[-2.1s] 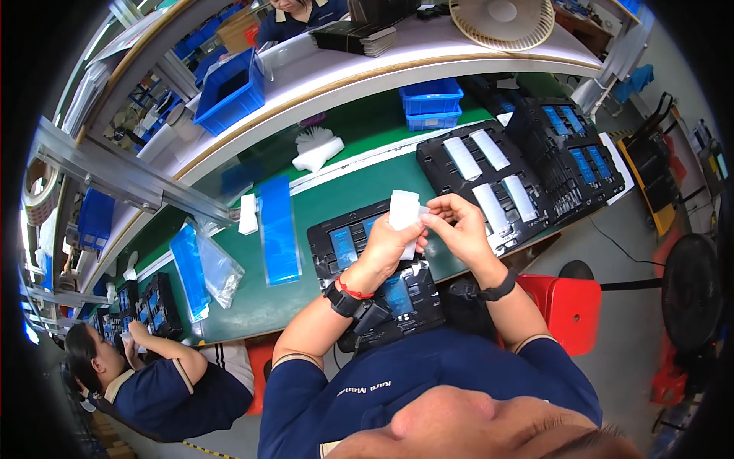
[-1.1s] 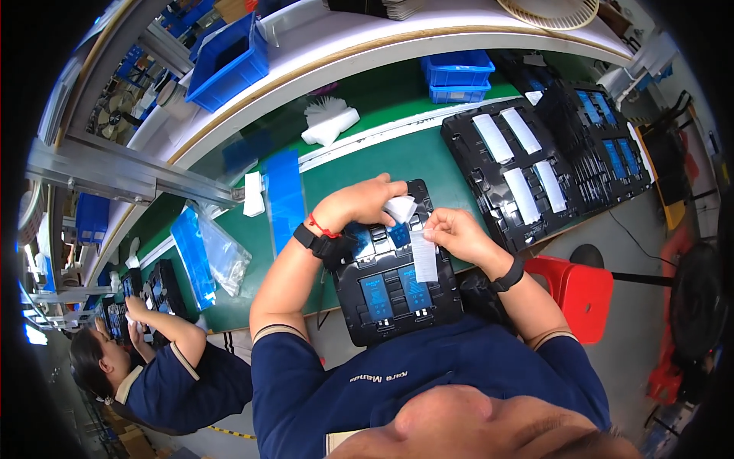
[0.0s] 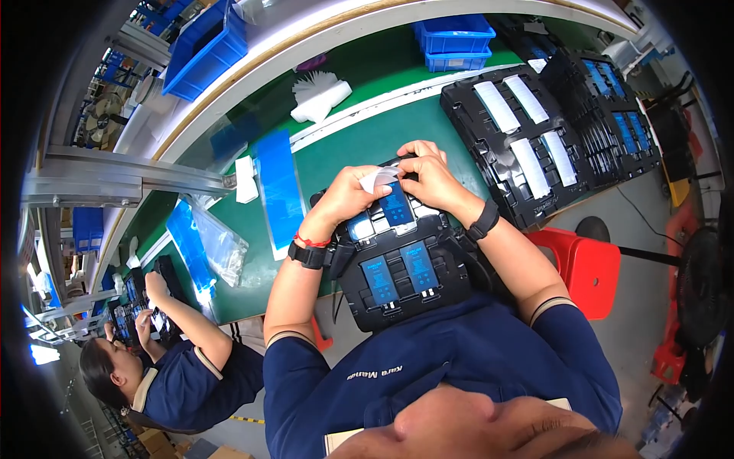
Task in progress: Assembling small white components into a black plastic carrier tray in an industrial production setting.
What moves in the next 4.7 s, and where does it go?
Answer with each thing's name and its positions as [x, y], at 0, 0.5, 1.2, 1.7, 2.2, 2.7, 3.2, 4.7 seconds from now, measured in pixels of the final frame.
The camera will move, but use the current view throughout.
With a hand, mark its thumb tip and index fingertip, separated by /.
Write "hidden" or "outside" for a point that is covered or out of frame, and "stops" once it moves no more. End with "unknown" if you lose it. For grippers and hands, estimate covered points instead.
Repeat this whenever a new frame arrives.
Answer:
blue battery: [395, 205] [391, 201] [382, 204] [373, 206] stops
blue battery: [360, 225] [360, 225] [360, 225] [360, 225] [352, 231] [322, 223] [336, 224] [355, 225]
small bunch of white strips: [376, 179] [365, 175] [356, 206] [360, 203] [363, 197] [299, 200] [322, 196] [345, 208]
left hand: [392, 189]/[394, 178] [377, 187]/[375, 164] [373, 214]/[368, 198] [345, 209]/[360, 191] [345, 208]/[363, 192] [317, 211]/[317, 201] [339, 203]/[338, 192] [335, 212]/[340, 199]
right hand: [401, 184]/[400, 180] [414, 191]/[407, 178] [375, 198]/[383, 198] [387, 211]/[398, 207] [390, 212]/[401, 209] [378, 211]/[386, 203] [357, 205]/[359, 198] [365, 195]/[364, 184]

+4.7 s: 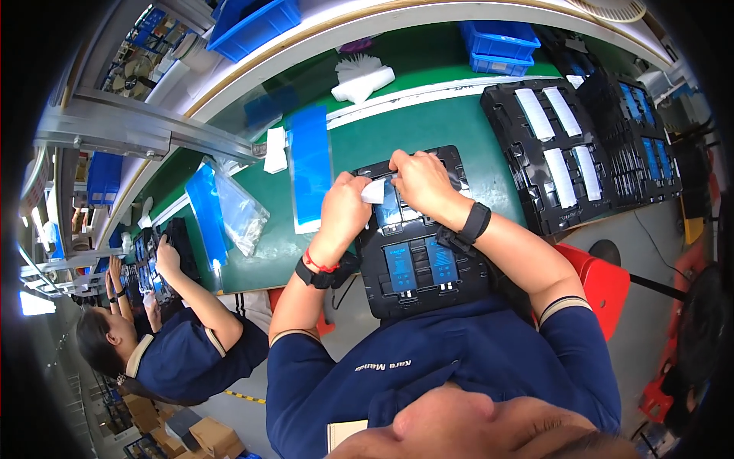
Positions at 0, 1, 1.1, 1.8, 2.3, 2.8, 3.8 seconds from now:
blue battery: [389, 205] [381, 206] [380, 207] [377, 202] [369, 198] [372, 198] [380, 199]
small bunch of white strips: [374, 192] [367, 185] [365, 183] [352, 180] [336, 174] [340, 175] [352, 176]
left hand: [364, 195]/[370, 182] [359, 193]/[360, 178] [361, 191]/[362, 176] [367, 190]/[368, 176] [355, 187]/[351, 175] [358, 187]/[356, 175] [368, 183]/[364, 169]
right hand: [396, 181]/[396, 170] [387, 186]/[388, 173] [384, 188]/[386, 172] [381, 178]/[381, 162] [382, 175]/[377, 168] [378, 171]/[373, 167] [399, 169]/[388, 158]

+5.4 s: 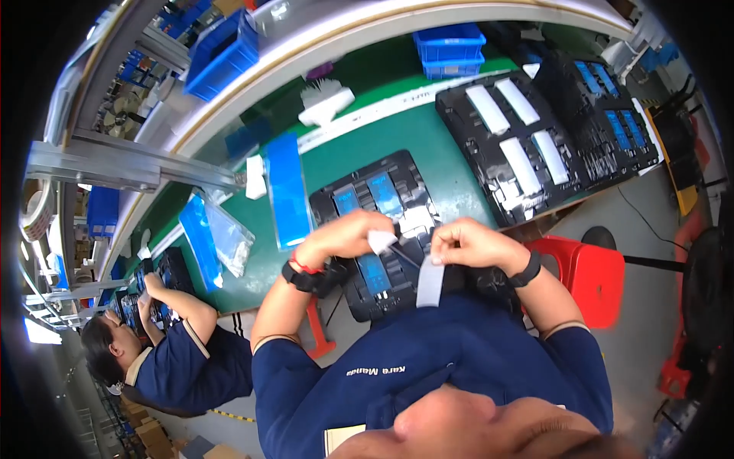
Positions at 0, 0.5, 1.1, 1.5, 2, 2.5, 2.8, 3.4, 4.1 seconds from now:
small bunch of white strips: [381, 241] [370, 248] [395, 244] [373, 229] [355, 263] [379, 261] [337, 267] [344, 259] [355, 258]
white strip: [430, 281] [417, 259] [413, 223] hidden hidden hidden hidden hidden hidden
white strip: hidden hidden hidden hidden [392, 234] [403, 274] [398, 283] [383, 294] hidden
left hand: [386, 247]/[387, 240] [389, 247]/[393, 240] [405, 245]/[409, 232] [388, 235]/[387, 220] [368, 261]/[366, 241] [366, 272]/[376, 250] [343, 264]/[346, 260] [364, 262]/[364, 254] [374, 261]/[376, 250]
right hand: [436, 265]/[440, 262] [412, 240]/[414, 234] [418, 228]/[412, 219] [408, 236]/[413, 224] [410, 227]/[413, 228] [409, 264]/[411, 265] [400, 270]/[403, 265] [374, 255]/[376, 248] [375, 249]/[376, 245]

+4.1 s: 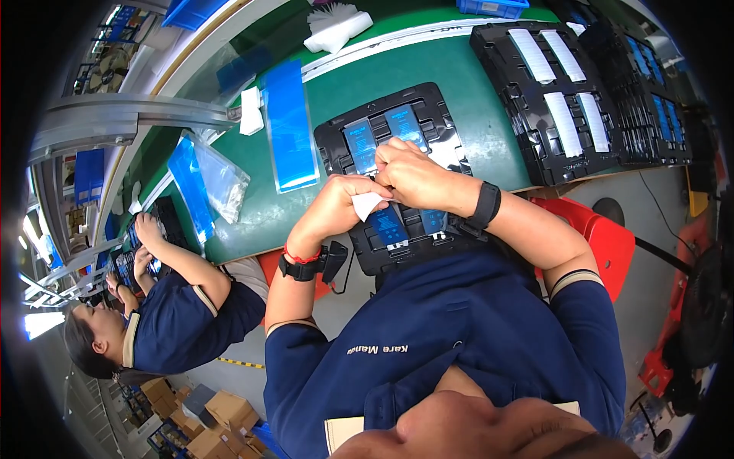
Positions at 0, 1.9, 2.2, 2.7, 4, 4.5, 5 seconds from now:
small bunch of white strips: [366, 204] [358, 161] hidden hidden hidden hidden hidden
thick stack of white strips: [250, 110] [250, 110] [250, 110] [250, 110] [250, 110] [258, 99] [336, 123]
white strip: hidden [384, 151] [330, 141] [330, 152] [337, 147] [354, 155] [354, 155]
left hand: [388, 208]/[391, 196] [386, 168]/[377, 143] [367, 171]/[352, 140] [344, 163]/[352, 149] [350, 162]/[364, 145] [271, 112]/[244, 97] [332, 140]/[336, 93]
right hand: [389, 194]/[390, 190] [401, 167]/[392, 137] [366, 118]/[369, 115] [379, 162]/[378, 161] [385, 173]/[383, 170] [387, 181]/[388, 166] [378, 134]/[375, 124]

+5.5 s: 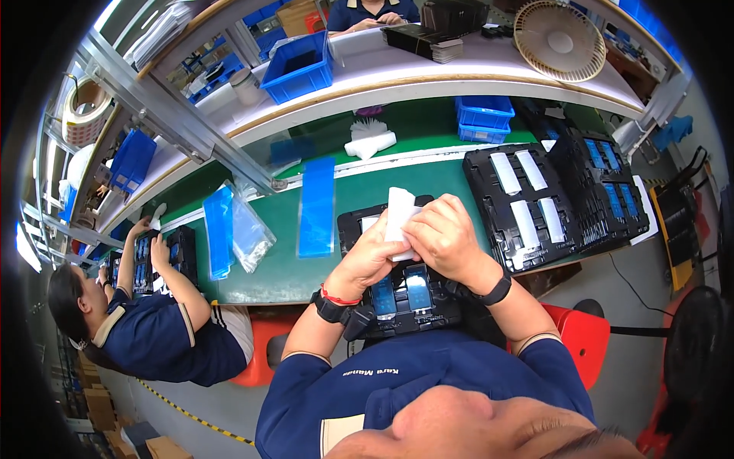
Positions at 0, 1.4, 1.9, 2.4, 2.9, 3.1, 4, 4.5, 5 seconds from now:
thick stack of white strips: [399, 220] [355, 245] [403, 250] [404, 260] [404, 260] [399, 267] [364, 269] [367, 270] [371, 272]
white strip: hidden hidden hidden hidden hidden hidden [421, 273] [417, 295] [418, 292]
left hand: [411, 242]/[412, 204] [361, 247]/[373, 240] [404, 252]/[422, 248] [390, 256]/[418, 251] [391, 242]/[416, 240] [396, 253]/[414, 249] [373, 264]/[374, 256] [378, 267]/[377, 257] [382, 270]/[383, 260]
right hand: [412, 235]/[411, 228] [413, 66]/[424, 56] [402, 238]/[399, 228] [413, 247]/[402, 237] [409, 246]/[407, 240] [406, 253]/[406, 250] [441, 284]/[432, 276] [435, 313]/[427, 303] [435, 313]/[429, 302]

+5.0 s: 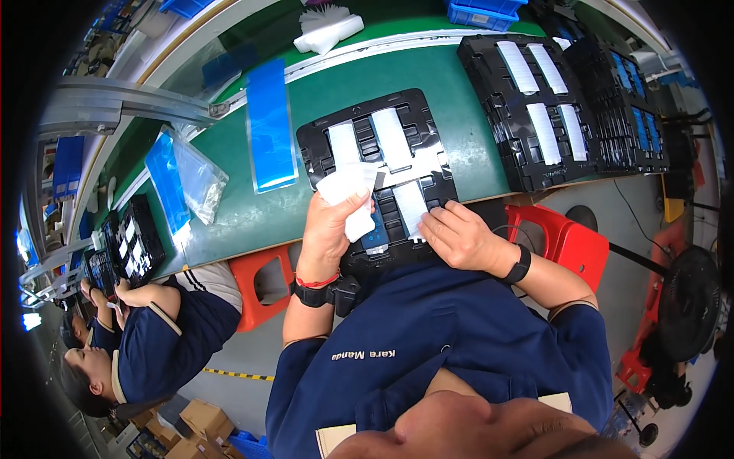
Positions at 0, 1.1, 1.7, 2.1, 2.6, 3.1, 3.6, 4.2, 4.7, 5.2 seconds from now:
black plastic carrier tray: [380, 177] [380, 177] [380, 177] [380, 177] [380, 177] [380, 177] [379, 180] [382, 180] [418, 150] [527, 101]
thick stack of white strips: [351, 197] [312, 224] [314, 229] [335, 229] [370, 238] [362, 241] [310, 233] [309, 243] [318, 218] [455, 129]
white strip: [392, 138] [392, 138] [392, 138] [392, 138] [392, 138] [392, 138] [385, 138] [394, 139] [466, 107] [556, 71]
white strip: [344, 146] [344, 146] [344, 146] [344, 146] [344, 146] [344, 146] [344, 153] [345, 153] [385, 114] [507, 65]
white strip: [412, 209] [411, 196] [411, 196] [411, 196] [413, 212] [414, 214] [416, 214] [418, 209] [460, 182] [556, 134]
white strip: hidden [366, 223] [366, 223] [366, 223] [367, 215] [368, 220] [369, 226] [368, 225] [398, 201] [511, 134]
left hand: [366, 192]/[364, 177] [329, 224]/[323, 213] [326, 227]/[322, 221] [338, 230]/[336, 216] [355, 236]/[369, 219] [350, 237]/[362, 223] [319, 233]/[311, 219] [328, 239]/[319, 225] [345, 219]/[335, 199] [478, 142]/[468, 124]
right hand: [436, 237]/[429, 224] [391, 250]/[395, 247] [389, 252]/[391, 249] [395, 246]/[398, 243] [420, 220]/[427, 217] [424, 226]/[427, 213] [445, 205]/[455, 191] [452, 206]/[463, 182] [500, 180]/[507, 156] [583, 139]/[586, 124]

